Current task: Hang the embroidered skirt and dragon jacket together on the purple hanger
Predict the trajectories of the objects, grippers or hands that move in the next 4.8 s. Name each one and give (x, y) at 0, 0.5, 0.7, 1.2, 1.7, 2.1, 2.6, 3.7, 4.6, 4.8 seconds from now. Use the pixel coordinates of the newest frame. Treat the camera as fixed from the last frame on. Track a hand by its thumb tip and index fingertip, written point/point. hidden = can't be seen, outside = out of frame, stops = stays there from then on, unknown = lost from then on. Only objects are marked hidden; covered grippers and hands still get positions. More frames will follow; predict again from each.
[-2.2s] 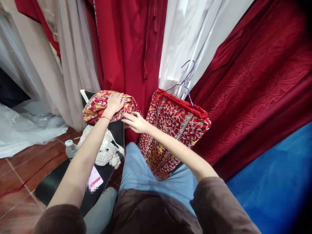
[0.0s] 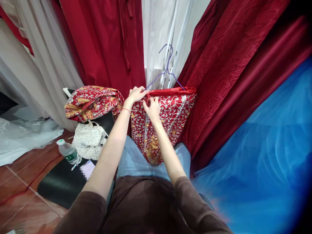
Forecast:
left hand: (147, 90)/(145, 93) (148, 95)/(145, 93) (148, 95)/(145, 93) (146, 102)/(144, 93) (144, 111)/(146, 88) (146, 110)/(146, 87) (143, 110)/(145, 92) (148, 99)/(146, 97) (151, 97)/(147, 99) (148, 94)/(145, 98)
right hand: (145, 99)/(146, 100) (158, 117)/(151, 118) (180, 126)/(169, 126) (181, 127)/(183, 138) (147, 114)/(151, 110) (147, 112)/(147, 115) (155, 129)/(156, 127) (148, 99)/(149, 102) (147, 109)/(150, 114) (145, 107)/(149, 112)

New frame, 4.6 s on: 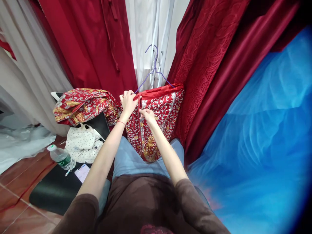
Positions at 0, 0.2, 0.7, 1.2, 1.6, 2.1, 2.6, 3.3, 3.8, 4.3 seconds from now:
red embroidered skirt: (154, 120) (153, 121) (153, 121) (148, 124) (147, 124) (151, 131) (147, 133) (141, 127) (138, 124) (126, 116)
left hand: (141, 97)/(137, 98) (137, 94)/(135, 98) (135, 92)/(135, 94) (123, 97)/(120, 93) (118, 97)/(118, 98) (128, 102)/(127, 104) (113, 101)/(113, 107) (127, 94)/(128, 101) (138, 96)/(136, 95) (117, 73)/(113, 71)
right hand: (137, 109)/(141, 113) (136, 107)/(140, 112) (138, 126)/(141, 130) (161, 97)/(162, 90) (172, 96)/(171, 94) (166, 115)/(168, 115) (160, 118)/(162, 120) (151, 96)/(151, 98) (136, 83)/(141, 88) (127, 98)/(126, 94)

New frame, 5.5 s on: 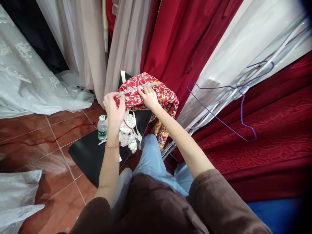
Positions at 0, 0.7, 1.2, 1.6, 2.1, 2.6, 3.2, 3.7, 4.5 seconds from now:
red embroidered skirt: (154, 96) (152, 95) (156, 98) (183, 95) (192, 137) (200, 143) (194, 148) (192, 149) (195, 146)
right hand: (144, 95)/(138, 87) (144, 99)/(137, 87) (147, 83)/(146, 80) (186, 86)/(187, 93) (197, 135)/(200, 136) (212, 138)/(207, 132) (223, 139)/(219, 133) (249, 136)/(240, 134) (234, 143)/(229, 141)

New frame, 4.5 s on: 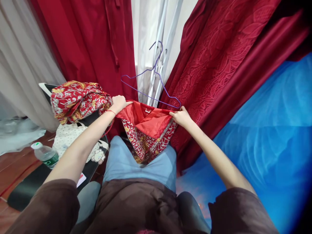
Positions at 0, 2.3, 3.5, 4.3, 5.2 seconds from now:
red embroidered skirt: (148, 132) (143, 131) (141, 128) (139, 125) (148, 125)
purple wire hanger: (153, 72) (159, 74) (160, 72) (152, 71) (152, 70)
left hand: (132, 102)/(122, 101) (121, 96)/(121, 98) (129, 84)/(125, 87) (130, 84)/(131, 81) (131, 86)/(133, 84)
right hand: (172, 116)/(171, 116) (159, 105)/(156, 101) (158, 109)/(155, 103) (162, 116)/(162, 104) (179, 87)/(175, 87)

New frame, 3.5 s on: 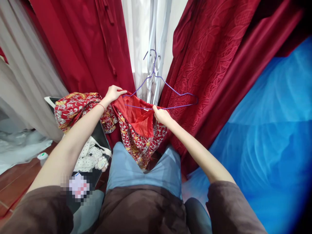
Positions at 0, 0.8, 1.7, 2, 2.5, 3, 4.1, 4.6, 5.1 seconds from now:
red embroidered skirt: (141, 132) (139, 129) (148, 129) (146, 131) (148, 130) (147, 132) (146, 131) (145, 131) (144, 131)
purple wire hanger: (154, 77) (147, 77) (146, 77) (151, 77) stops
left hand: (127, 91)/(123, 94) (128, 91)/(129, 88) (129, 92)/(130, 90) (132, 94)/(133, 92) (133, 94)/(132, 95) (131, 102)/(128, 92) (136, 79)/(135, 81) (138, 91)/(138, 94) (136, 88)/(134, 92)
right hand: (156, 112)/(154, 107) (161, 119)/(159, 108) (175, 90)/(171, 90) (174, 98)/(171, 90) (142, 96)/(140, 96) (127, 91)/(130, 90) (129, 87)/(131, 95) (125, 64)/(134, 73) (121, 83)/(122, 81)

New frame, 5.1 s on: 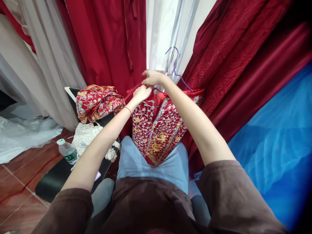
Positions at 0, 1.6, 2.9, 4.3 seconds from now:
red embroidered skirt: (157, 127) (166, 122) (166, 122) (163, 119)
left hand: (154, 84)/(151, 89) (160, 87)/(153, 96) (158, 87)/(152, 96) (150, 129)/(152, 127)
right hand: (140, 78)/(140, 76) (154, 125)/(155, 127) (156, 126)/(157, 127) (151, 118)/(151, 120)

